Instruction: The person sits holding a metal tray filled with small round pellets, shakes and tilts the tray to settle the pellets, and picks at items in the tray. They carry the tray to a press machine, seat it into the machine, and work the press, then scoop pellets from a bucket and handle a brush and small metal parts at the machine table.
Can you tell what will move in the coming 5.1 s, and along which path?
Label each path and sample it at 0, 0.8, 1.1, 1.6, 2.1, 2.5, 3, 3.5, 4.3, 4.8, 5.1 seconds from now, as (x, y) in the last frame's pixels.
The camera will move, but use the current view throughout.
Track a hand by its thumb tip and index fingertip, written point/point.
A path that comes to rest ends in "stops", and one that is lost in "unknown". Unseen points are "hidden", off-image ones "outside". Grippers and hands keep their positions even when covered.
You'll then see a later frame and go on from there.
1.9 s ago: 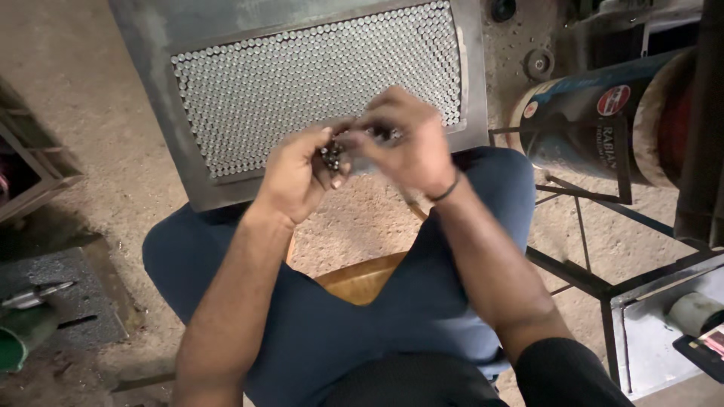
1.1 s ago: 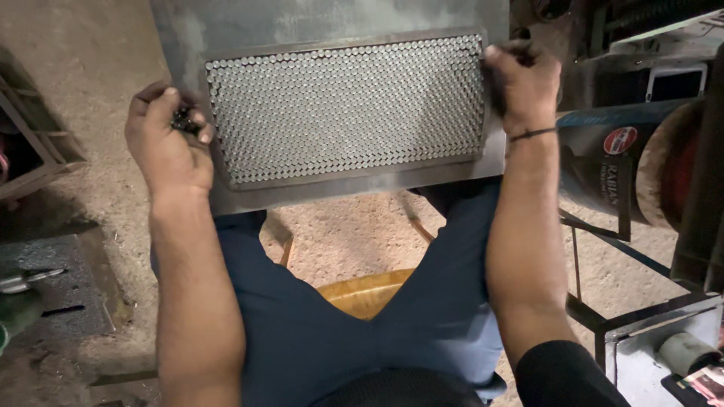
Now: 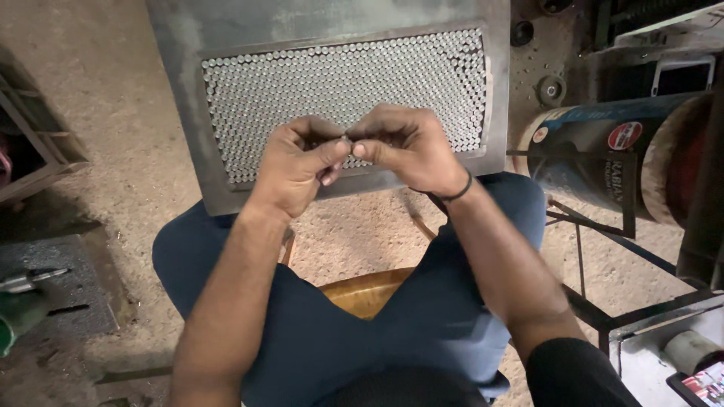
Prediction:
metal tray filled with pellets: (339, 79) (330, 79) (325, 83) (319, 88) (317, 92) (318, 95) (322, 95) (332, 93) stops
handful of small metal pellets: (330, 164) (219, 122) (195, 122) (188, 124) (173, 131) (171, 133) (178, 134) (191, 132) stops
left hand: (341, 142)/(337, 135) (214, 100)/(219, 91) (187, 101)/(191, 92) (181, 107)/(185, 95) (164, 113)/(167, 98) (162, 114)/(165, 101) (170, 116)/(174, 101) (184, 115)/(186, 102) stops
right hand: (362, 149)/(358, 134) (484, 41)/(490, 32) (471, 46)/(478, 39) (478, 56)/(475, 42) (458, 86)/(468, 63) (462, 80)/(473, 57) (464, 53)/(481, 45) (476, 71)/(491, 49) (465, 104)/(475, 75) (476, 95)/(481, 72) (464, 89)/(470, 66)

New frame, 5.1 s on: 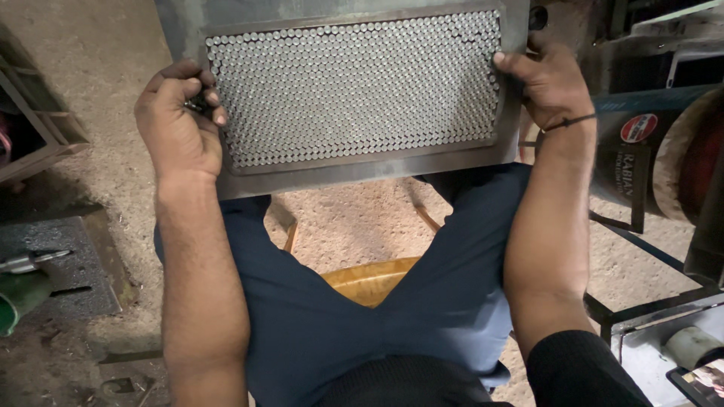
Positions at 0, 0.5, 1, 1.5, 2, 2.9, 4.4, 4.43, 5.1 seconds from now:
handful of small metal pellets: (198, 104) (200, 105) (206, 112) (209, 115) (218, 106) (343, 150) (325, 141) (326, 141) (321, 135)
left hand: (189, 84)/(192, 67) (194, 89)/(193, 65) (196, 98)/(195, 71) (202, 102)/(202, 74) (215, 77)/(216, 70) (357, 124)/(371, 106) (351, 136)/(357, 126) (353, 137)/(359, 127) (339, 134)/(352, 122)
right hand: (500, 59)/(505, 34) (501, 70)/(509, 36) (499, 79)/(508, 46) (495, 88)/(501, 53) (503, 58)/(509, 34) (365, 140)/(360, 121) (500, 42)/(512, 28) (477, 59)/(485, 46) (494, 58)/(493, 59)

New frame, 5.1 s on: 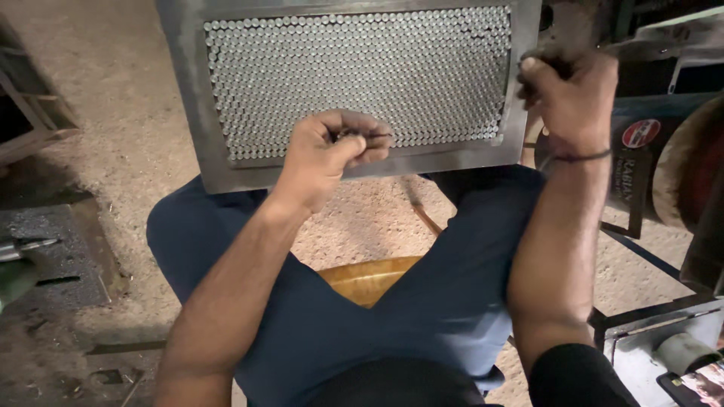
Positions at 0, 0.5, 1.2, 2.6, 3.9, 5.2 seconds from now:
metal tray filled with pellets: (356, 57) (357, 60) (359, 53) (359, 53) (359, 53) (365, 71)
handful of small metal pellets: (343, 137) (354, 159) (372, 159) (371, 154) (367, 151) hidden
left hand: (362, 136)/(376, 124) (358, 137)/(379, 124) (370, 130)/(397, 130) (374, 134)/(400, 119) (368, 122)/(389, 111) (204, 92)/(193, 97)
right hand: (523, 63)/(522, 64) (533, 51)/(542, 49) (399, 133)/(397, 123) (407, 130)/(410, 122) (388, 145)/(385, 129) (522, 125)/(537, 101)

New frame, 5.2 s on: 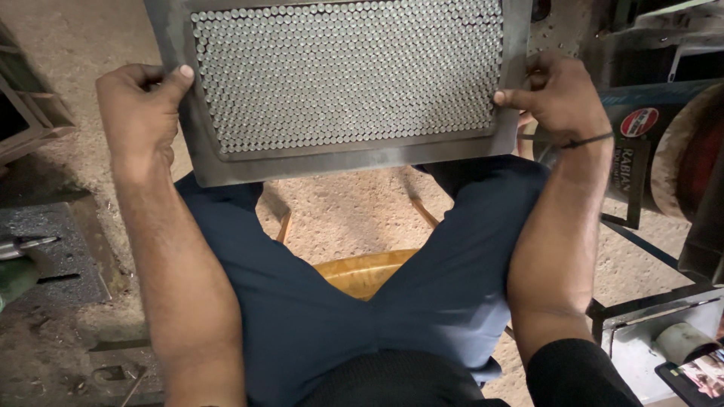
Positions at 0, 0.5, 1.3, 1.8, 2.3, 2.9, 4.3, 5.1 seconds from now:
metal tray filled with pellets: (346, 47) (337, 40) (337, 40) (331, 41) (326, 44) (331, 45) (330, 62) (332, 61)
handful of small metal pellets: hidden (157, 84) (311, 105) hidden hidden hidden hidden hidden
left hand: (188, 70)/(178, 76) (153, 61)/(146, 28) (312, 110)/(326, 78) (130, 33)/(136, 41) (147, 41)/(156, 58) (155, 42)/(160, 66) (127, 93)/(144, 88) (127, 85)/(148, 84)
right hand: (502, 99)/(516, 76) (562, 18)/(578, 18) (369, 93)/(371, 85) (503, 3)/outside outside outside (468, 37)/(467, 31) (460, 39)/(457, 34)

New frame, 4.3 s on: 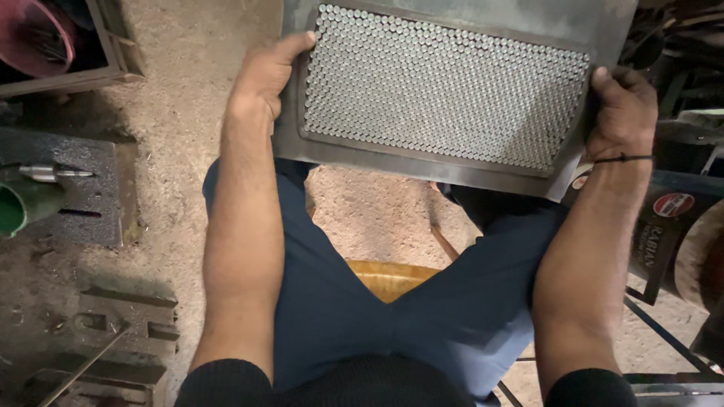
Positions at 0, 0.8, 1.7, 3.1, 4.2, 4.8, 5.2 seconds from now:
metal tray filled with pellets: (448, 64) (445, 65) (398, 135) (398, 135) (398, 135) (443, 140) (458, 141)
left hand: (309, 38)/(314, 39) (309, 32)/(317, 37) (330, 234)/(356, 240) outside (268, 311)/(274, 303) (368, 248)/(360, 238) (382, 233)/(378, 228)
right hand: (599, 67)/(597, 62) (593, 66)/(590, 61) (560, 296)/(543, 294) outside outside (617, 319)/(626, 310) (624, 303)/(642, 289)

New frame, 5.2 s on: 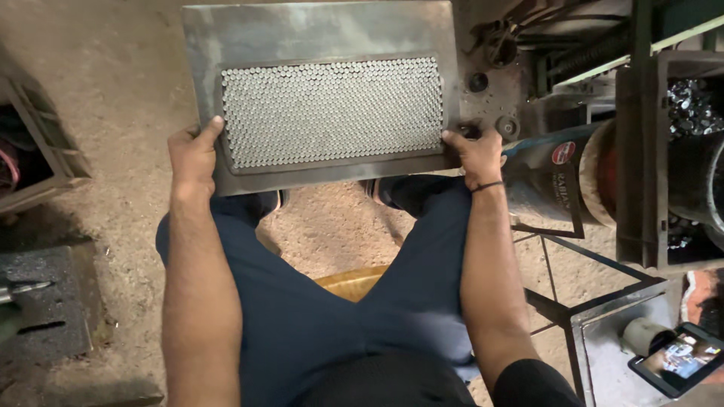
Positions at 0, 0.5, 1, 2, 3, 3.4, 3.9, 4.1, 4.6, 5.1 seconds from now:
metal tray filled with pellets: (330, 94) (331, 90) (339, 90) (335, 91) (338, 87) stops
right hand: (446, 134)/(458, 122) (441, 126)/(440, 123) (443, 136)/(445, 134) (439, 112)/(439, 106) (438, 91)/(438, 92) (441, 93)/(437, 86) (441, 81)/(437, 76) (442, 80)/(437, 75) (443, 72)/(441, 73) (453, 83)/(449, 82)

